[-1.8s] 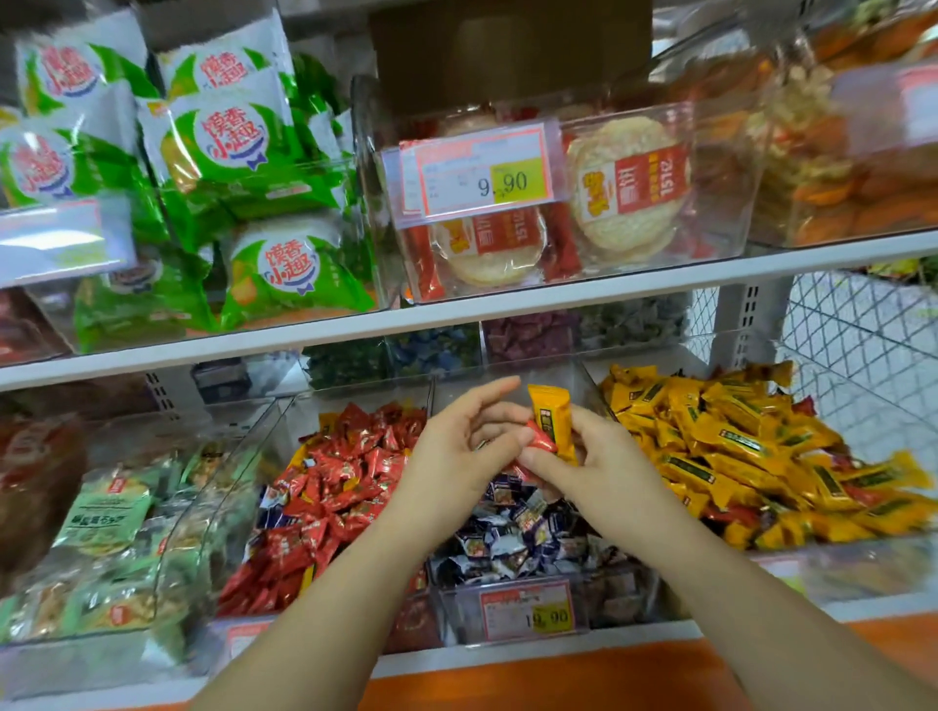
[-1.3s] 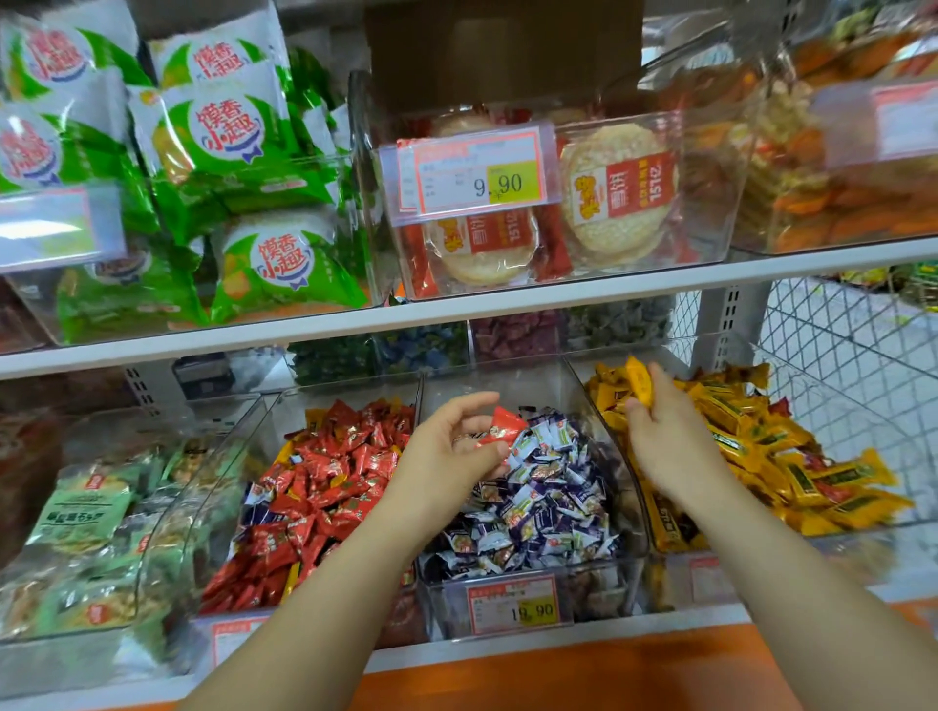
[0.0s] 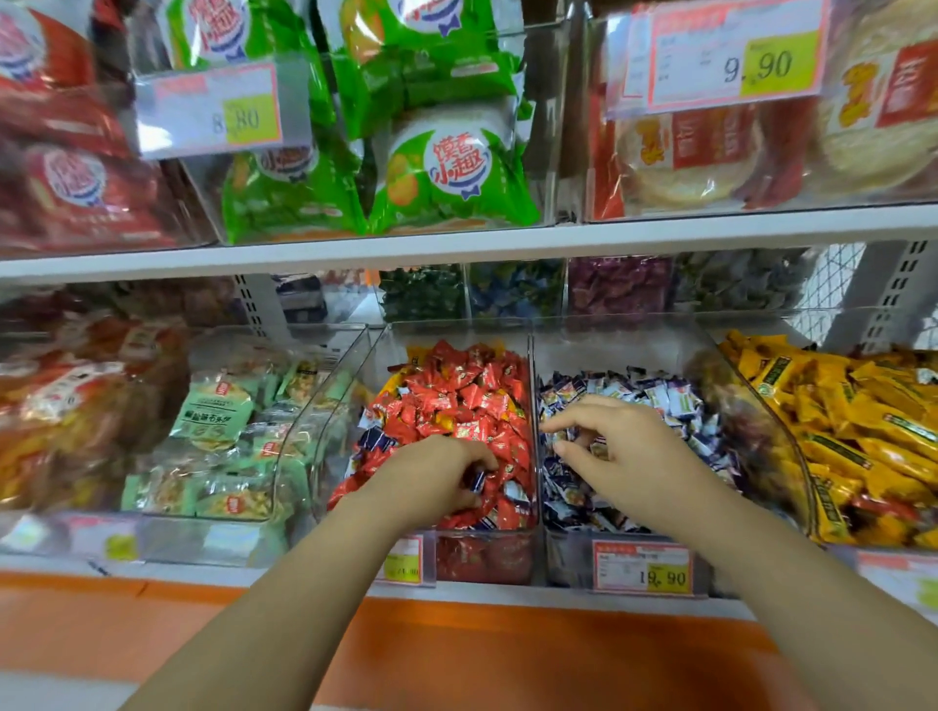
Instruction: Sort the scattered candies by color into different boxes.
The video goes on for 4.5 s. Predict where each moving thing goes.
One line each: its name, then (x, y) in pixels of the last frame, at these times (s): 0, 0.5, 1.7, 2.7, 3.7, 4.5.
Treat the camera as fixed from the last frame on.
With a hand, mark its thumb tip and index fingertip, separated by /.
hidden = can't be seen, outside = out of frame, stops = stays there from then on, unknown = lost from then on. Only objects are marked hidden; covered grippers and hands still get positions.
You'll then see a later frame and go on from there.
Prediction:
blue and white wrapped candy: (476, 478) (485, 510) (508, 487) (655, 404) hidden hidden
blue and white wrapped candy: (371, 435) (371, 435) (371, 435) (371, 435) hidden (394, 463)
left hand: (478, 492)/(497, 458) (490, 524)/(505, 512) (503, 494)/(522, 475) (640, 394)/(646, 350) (309, 425)/(322, 402) (309, 422)/(324, 395)
right hand: (554, 436)/(534, 424) (565, 447)/(542, 429) (546, 477)/(517, 436) (684, 402)/(664, 378) (358, 497)/(339, 467) (400, 471)/(363, 433)

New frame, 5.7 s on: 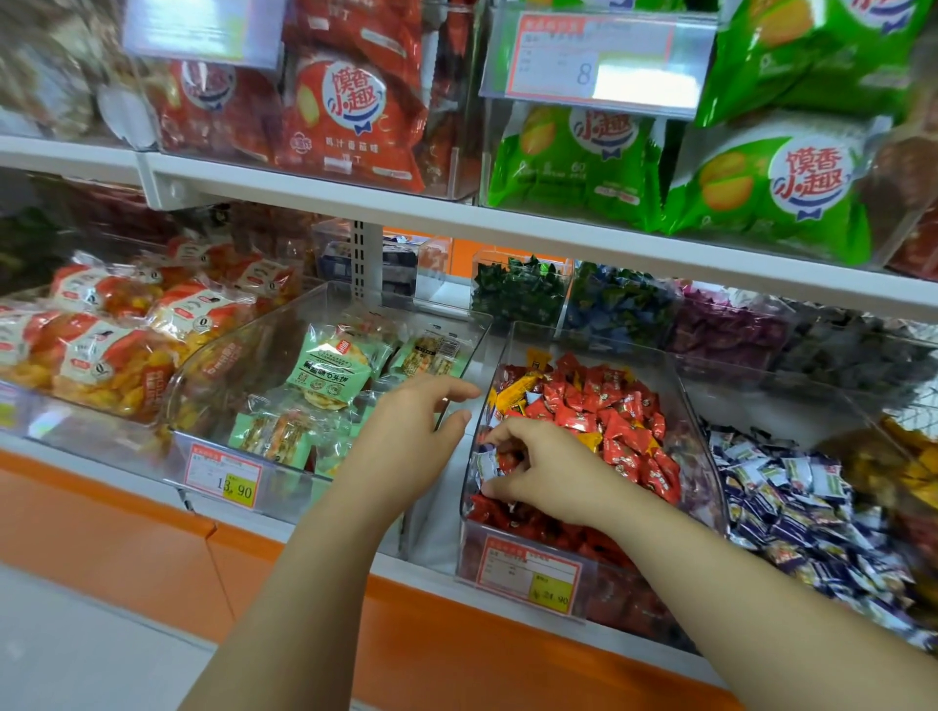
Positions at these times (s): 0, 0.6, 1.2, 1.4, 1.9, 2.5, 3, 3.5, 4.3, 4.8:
blue and white wrapped candy: (487, 465) (541, 434) (842, 481) hidden hidden hidden hidden hidden hidden hidden
bunch of yellow wrapped candies: (586, 440) (586, 440) (586, 440) (586, 440) (583, 442) (606, 460) (573, 392) (509, 405) (519, 387) (532, 390)
yellow wrapped candy: (513, 393) (513, 393) (513, 393) (513, 393) (513, 393) (513, 393) (510, 398) (462, 354) (462, 355) (479, 360)
left hand: (465, 403)/(478, 380) (478, 389)/(493, 367) (578, 395)/(593, 379) (571, 392)/(589, 377) (496, 395)/(509, 377) (489, 391)/(506, 369) (542, 398)/(551, 362) (466, 351)/(472, 334) (462, 352)/(468, 335) (482, 356)/(488, 340)
right hand: (476, 483)/(477, 441) (529, 452)/(539, 431) (790, 474)/(791, 441) (785, 450)/(773, 412) (581, 447)/(569, 420) (588, 491)/(592, 455) (533, 407)/(550, 390) (521, 428)/(502, 379) (506, 397)/(505, 383) (517, 402)/(514, 385)

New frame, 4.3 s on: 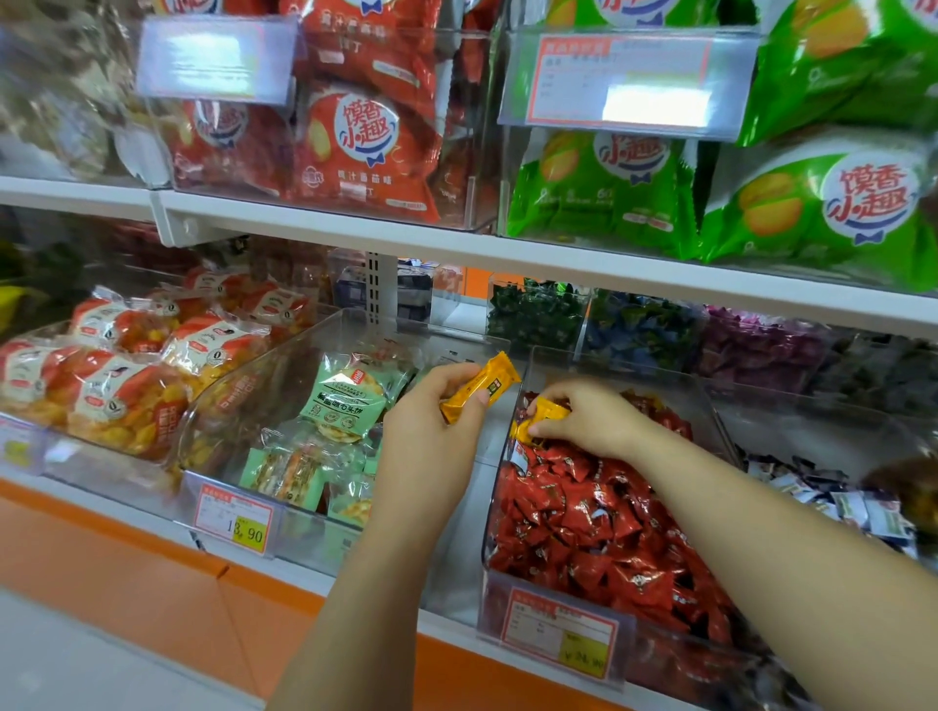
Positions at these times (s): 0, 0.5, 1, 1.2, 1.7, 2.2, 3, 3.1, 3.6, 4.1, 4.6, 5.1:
bunch of yellow wrapped candies: (541, 418) (555, 422) (549, 436) (574, 417) outside outside hidden hidden hidden hidden hidden hidden
yellow wrapped candy: (481, 386) (499, 391) (510, 394) (525, 394) (878, 486) outside hidden hidden hidden hidden hidden hidden
bunch of yellow wrapped candies: hidden hidden hidden hidden hidden hidden hidden hidden (696, 479) (696, 479) (683, 488) (662, 491)
left hand: (481, 386)/(487, 368) (502, 391)/(508, 373) (515, 393)/(522, 376) (538, 393)/(547, 374) outside outside outside outside (678, 486)/(677, 443) (644, 525)/(651, 505) (694, 505)/(702, 471) (684, 505)/(693, 491)
right hand: (527, 428)/(526, 413) (539, 435)/(536, 416) (544, 444)/(538, 417) (577, 432)/(568, 408) outside outside outside outside (735, 456)/(715, 430) (731, 478)/(710, 452) (752, 489)/(724, 470) (752, 491)/(724, 472)

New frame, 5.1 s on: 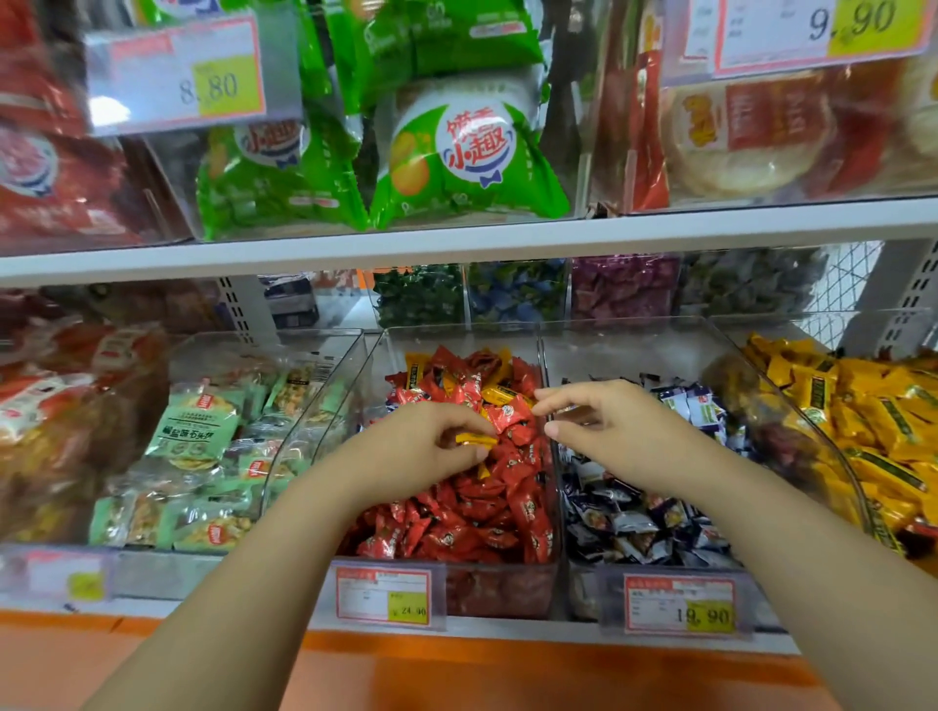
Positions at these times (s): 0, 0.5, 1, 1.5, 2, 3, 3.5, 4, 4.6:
bunch of yellow wrapped candies: (475, 441) (486, 401) (486, 431) (479, 428) (495, 410) (514, 379) (749, 376) (899, 380) hidden
left hand: (490, 450)/(504, 434) (490, 403)/(488, 388) (488, 443)/(500, 432) (488, 438)/(497, 423) (503, 423)/(511, 408) (503, 370)/(490, 377) (667, 365)/(674, 366) (682, 376)/(695, 382) (483, 381)/(494, 375)
right hand: (540, 422)/(520, 411) (538, 424)/(517, 410) (539, 426)/(517, 414) (537, 426)/(516, 415) (535, 426)/(517, 412) (508, 424)/(523, 307) (725, 399)/(735, 334) (907, 397)/(905, 334) (610, 392)/(588, 358)

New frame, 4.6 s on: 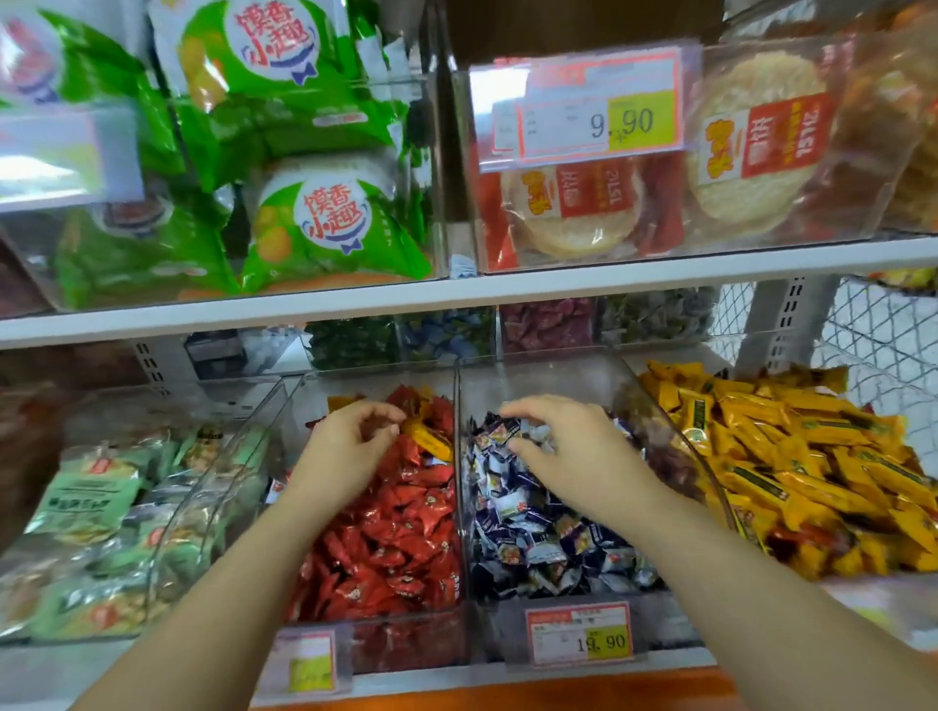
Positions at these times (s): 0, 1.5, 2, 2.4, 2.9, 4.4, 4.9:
bunch of yellow wrapped candies: (429, 440) (416, 438) (426, 432) (569, 407) (835, 386) hidden hidden
yellow wrapped candy: hidden hidden hidden hidden hidden (362, 431) (358, 451)
left hand: (397, 423)/(407, 416) (417, 446)/(424, 408) (445, 452)/(448, 412) (586, 437)/(571, 385) (738, 432)/(741, 385) (218, 476)/(234, 449) (224, 464)/(237, 436)
right hand: (510, 427)/(491, 395) (469, 457)/(434, 425) (447, 444)/(447, 366) (590, 438)/(561, 387) (838, 398)/(841, 368) (351, 442)/(354, 398) (343, 478)/(339, 451)

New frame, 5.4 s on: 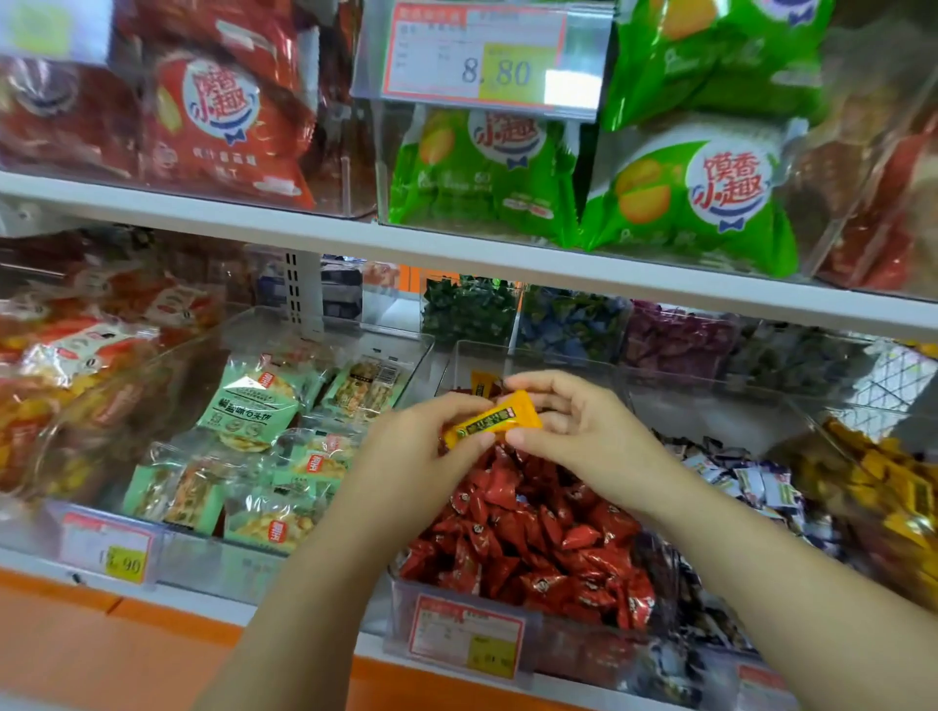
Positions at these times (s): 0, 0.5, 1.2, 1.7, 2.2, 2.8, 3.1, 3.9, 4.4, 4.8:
yellow wrapped candy: (492, 421) (432, 377) (447, 373) (428, 359) (419, 350) (422, 349) (422, 346) (451, 349) (827, 458) outside
yellow wrapped candy: hidden hidden (512, 421) (445, 378) (432, 371) (434, 368) (431, 369) (457, 374) (823, 487) outside
bunch of yellow wrapped candies: hidden hidden hidden hidden hidden (497, 355) (475, 393) (516, 365) (912, 490) outside
left hand: (494, 434)/(500, 399) (436, 382)/(433, 357) (442, 391)/(453, 386) (445, 386)/(439, 358) (442, 374)/(435, 350) (442, 375)/(434, 348) (439, 375)/(432, 347) (472, 383)/(472, 354) (826, 503)/(864, 474) outside
right hand: (506, 437)/(501, 390) (552, 403)/(541, 392) (535, 408)/(531, 397) (534, 383)/(536, 357) (534, 396)/(534, 371) (502, 360)/(499, 338) (474, 389)/(471, 369) (502, 390)/(502, 355) (859, 505)/(891, 455) outside

